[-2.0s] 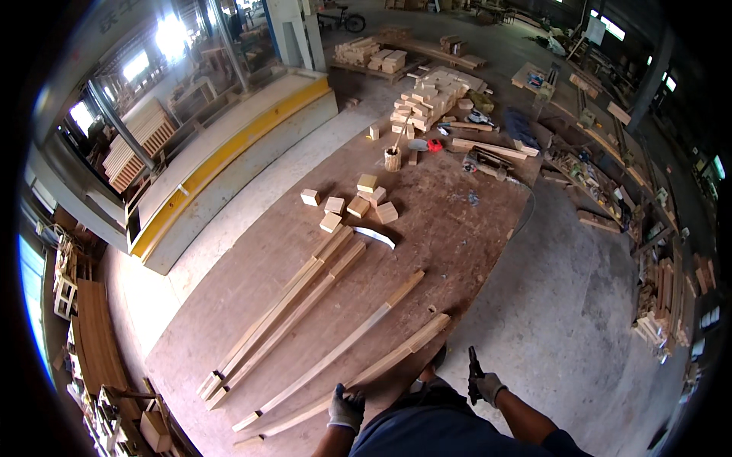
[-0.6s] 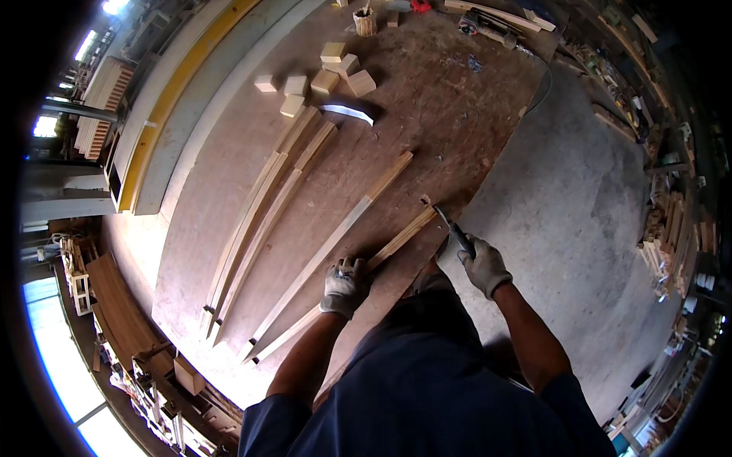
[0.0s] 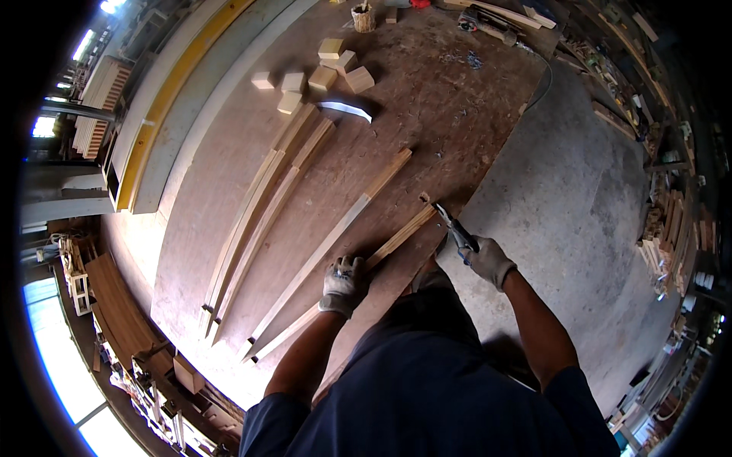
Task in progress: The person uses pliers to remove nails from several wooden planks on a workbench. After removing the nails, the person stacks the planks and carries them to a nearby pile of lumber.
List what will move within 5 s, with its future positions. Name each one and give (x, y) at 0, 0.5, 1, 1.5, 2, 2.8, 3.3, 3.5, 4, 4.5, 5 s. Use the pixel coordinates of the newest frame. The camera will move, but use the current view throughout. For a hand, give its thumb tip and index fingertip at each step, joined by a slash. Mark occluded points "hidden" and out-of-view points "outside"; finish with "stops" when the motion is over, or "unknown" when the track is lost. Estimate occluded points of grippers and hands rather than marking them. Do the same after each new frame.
pliers with dark handles: (456, 230) (458, 229) (450, 240) (464, 226) (487, 244) (490, 286) stops
long notched wooden plank: (352, 273) (351, 274) (353, 275) (348, 278) (314, 312) (269, 259) (292, 264) (293, 263) (301, 263) (300, 275) (310, 262)
long notched wooden plank with gray side: (324, 248) (324, 248) (324, 248) (324, 248) (324, 248) (324, 248) (324, 248) (324, 248) (318, 261) (297, 288) (292, 329)
left hand: (370, 274)/(361, 267) (370, 274)/(362, 266) (370, 277)/(363, 267) (370, 270)/(361, 260) (327, 309)/(324, 301) (279, 260)/(275, 249) (301, 265)/(301, 258) (301, 265)/(303, 259) (318, 273)/(304, 254) (320, 276)/(300, 259) (274, 232)/(263, 227)
right hand: (461, 254)/(461, 249) (464, 250)/(469, 254) (458, 253)/(443, 266) (461, 243)/(462, 248) (485, 256)/(482, 263) (485, 300)/(485, 304) stops

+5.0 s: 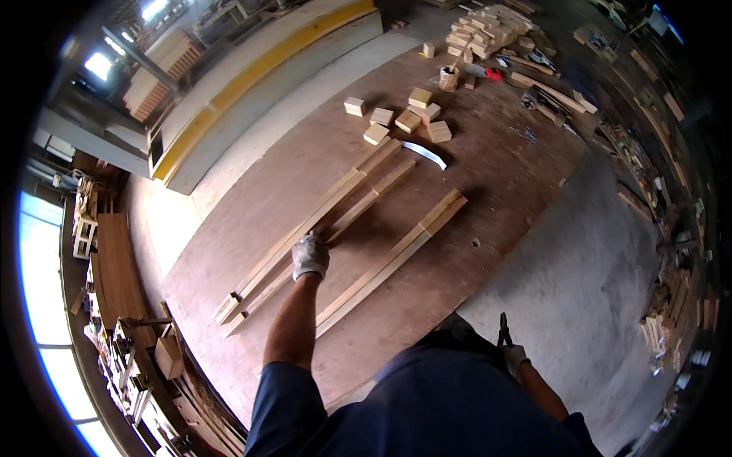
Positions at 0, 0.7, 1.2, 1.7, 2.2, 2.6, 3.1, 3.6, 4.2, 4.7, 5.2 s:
pliers with dark handles: (504, 335) (498, 276) (506, 268) (508, 264) (506, 261) (510, 267) (522, 308) (552, 265) (546, 261) (545, 267) (532, 273)
long notched wooden plank: (320, 243) (403, 262) (443, 273) (451, 270) (456, 271) (448, 273) (429, 315) (408, 318) (410, 322) (408, 323) (367, 279)
left hand: (327, 245)/(317, 237) (402, 287)/(403, 274) (455, 295)/(437, 278) (457, 293)/(441, 278) (467, 296)/(451, 282) (453, 294)/(440, 280) (422, 343)/(426, 331) (403, 344)/(405, 337) (406, 348)/(406, 340) (401, 346)/(400, 337) (359, 296)/(356, 287)
right hand: (499, 345)/(497, 350) (499, 297)/(485, 300) (504, 293)/(489, 293) (507, 282)/(485, 281) (502, 276)/(483, 281) (507, 283)/(487, 286) (526, 335)/(519, 332) (547, 289)/(544, 291) (549, 283)/(555, 269) (547, 292)/(550, 287) (530, 296)/(531, 301)

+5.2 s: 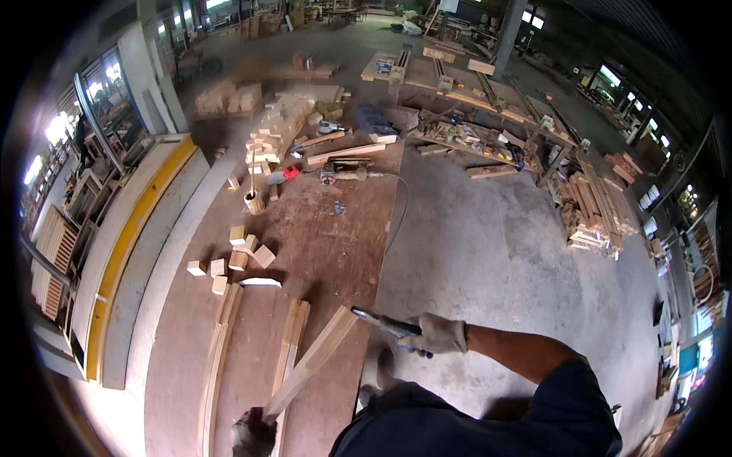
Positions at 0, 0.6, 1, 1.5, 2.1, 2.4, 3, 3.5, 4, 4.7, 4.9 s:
pliers with dark handles: (391, 326) (376, 321) (377, 340) (410, 336) (393, 344) (380, 338) (389, 344) (394, 330) (391, 330) stops
long notched wooden plank: (276, 404) (255, 390) (107, 334) (264, 371) (271, 390) (275, 383) (321, 384) (338, 373) (337, 369) stops
left hand: (276, 421)/(270, 414) (266, 400)/(254, 401) (89, 338)/(105, 300) (205, 387)/(221, 388) (248, 407)/(259, 419) (283, 385)/(263, 372) (318, 398)/(316, 406) (345, 390)/(332, 390) (347, 391)/(325, 378) stops
right hand: (401, 345)/(409, 346) (382, 342)/(368, 347) (379, 354)/(377, 359) (408, 350)/(403, 355) (395, 360)/(395, 365) (383, 352)/(384, 357) (395, 361)/(391, 365) (400, 352)/(396, 352) (397, 353)/(385, 354) (386, 353)/(381, 349) (386, 350)/(382, 356)

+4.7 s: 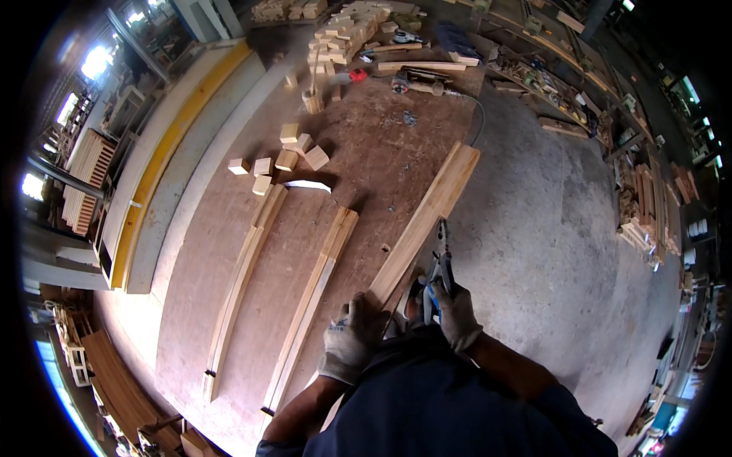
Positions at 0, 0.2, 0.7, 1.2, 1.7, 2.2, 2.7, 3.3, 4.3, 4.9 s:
pliers with dark handles: (441, 262) (439, 260) (431, 259) (445, 268) (438, 252) (449, 261) (475, 247) (479, 244) (471, 255) (450, 283)
long notched wooden plank: (377, 291) (376, 291) (357, 290) (353, 316) (344, 269) (346, 293) (368, 336) (365, 344) (359, 338) (350, 317)
left hand: (383, 317)/(363, 298) (382, 317)/(363, 299) (359, 317)/(344, 303) (351, 347)/(349, 336) (334, 353)/(339, 340) (339, 344)/(345, 342) (368, 357)/(360, 354) (371, 358)/(353, 356) (356, 360)/(347, 357) (360, 334)/(353, 335)
right hand: (430, 287)/(424, 281) (432, 284)/(425, 289) (415, 288)/(410, 289) (448, 287)/(450, 277) (436, 275)/(441, 265) (437, 281)/(436, 275) (472, 274)/(474, 263) (488, 266)/(491, 243) (476, 280)/(488, 279) (456, 296)/(449, 302)

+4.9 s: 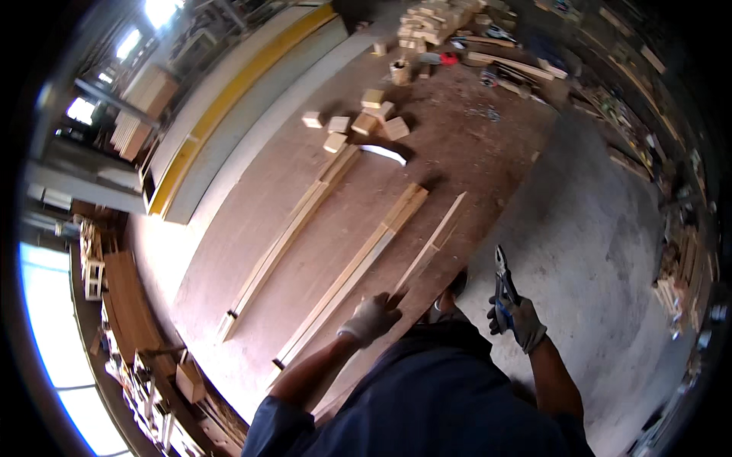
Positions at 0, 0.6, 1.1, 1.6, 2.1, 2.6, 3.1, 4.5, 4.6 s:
pliers with dark handles: (504, 283) (485, 256) (471, 194) (455, 178) stops
long notched wooden plank: (342, 278) (342, 278) (342, 278) (342, 278) (342, 278) (342, 278) (342, 278) (374, 236) (371, 234)
long notched wooden plank with gray side: (349, 283) (349, 283) (349, 283) (349, 283) (349, 283) (349, 283) (349, 283) (380, 241) (378, 239)
long notched wooden plank: (396, 291) (367, 289) (363, 285) (359, 284) (361, 271) (361, 271) (361, 271) (380, 246) (378, 244)
pair of long notched wooden planks: (282, 238) (282, 238) (282, 238) (282, 238) (282, 238) (303, 248) (338, 242) (354, 228) (353, 227)
left hand: (399, 310)/(391, 310) (377, 294)/(374, 289) (374, 293)/(369, 282) (361, 300)/(343, 275) (343, 255)/(318, 239) (305, 266)/(294, 254) (329, 266)/(320, 258) (350, 290)/(322, 247) (352, 291)/(322, 247)
right hand: (503, 298)/(494, 302) (484, 265)/(483, 272) (465, 204)/(472, 210) (476, 236)/(488, 213) (494, 318)/(500, 310) (499, 336)/(499, 341) (483, 324)/(482, 330) (476, 329)/(477, 332) (474, 327)/(476, 332)

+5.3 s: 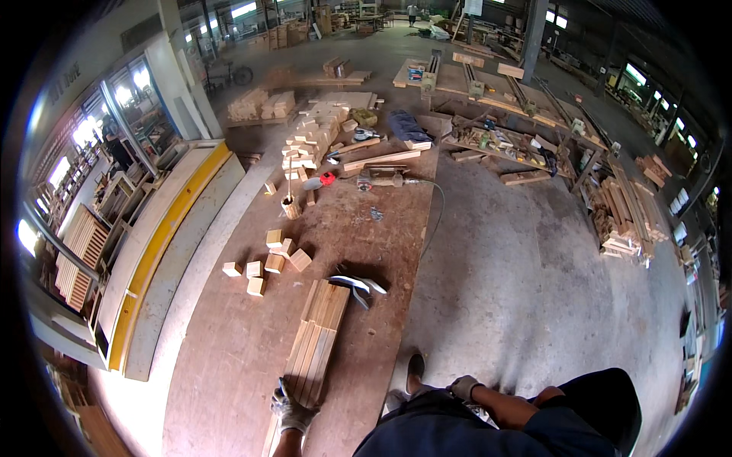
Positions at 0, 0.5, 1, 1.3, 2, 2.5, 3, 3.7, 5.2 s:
pliers with dark handles: (358, 287) (358, 287) (358, 287) (358, 287) (360, 283) (376, 236) (385, 233) stops
long notched wooden plank: (304, 359) (306, 359) (301, 376) (294, 392) (294, 379) (298, 373) (320, 390) (316, 390) (323, 410)
long notched wooden plank with gray side: (312, 361) (314, 361) (308, 379) (301, 395) (301, 384) (306, 377) (329, 393) (325, 393) (332, 414)
long notched wooden plank: (320, 363) (322, 364) (317, 383) (312, 398) (314, 390) (317, 386) (341, 396) (338, 396) (343, 416)
pair of long notched wooden planks: (294, 355) (295, 356) (296, 372) (292, 387) (295, 382) (299, 380) (318, 385) (312, 385) (320, 401)
left hand: (319, 409)/(277, 380) (319, 410)/(278, 379) (323, 406)/(287, 383) (329, 405)/(289, 380) (335, 396)/(288, 381) (336, 375)/(296, 350) (358, 349)/(321, 337) (347, 348)/(320, 340) (371, 380)/(327, 362)
right hand: (443, 389)/(451, 392) (444, 388)/(451, 392) (453, 390)/(455, 394) (459, 376)/(461, 380) (380, 303)/(386, 284) (390, 243)/(381, 229) (363, 281)/(358, 263) (361, 287)/(358, 267) (395, 333)/(354, 317)

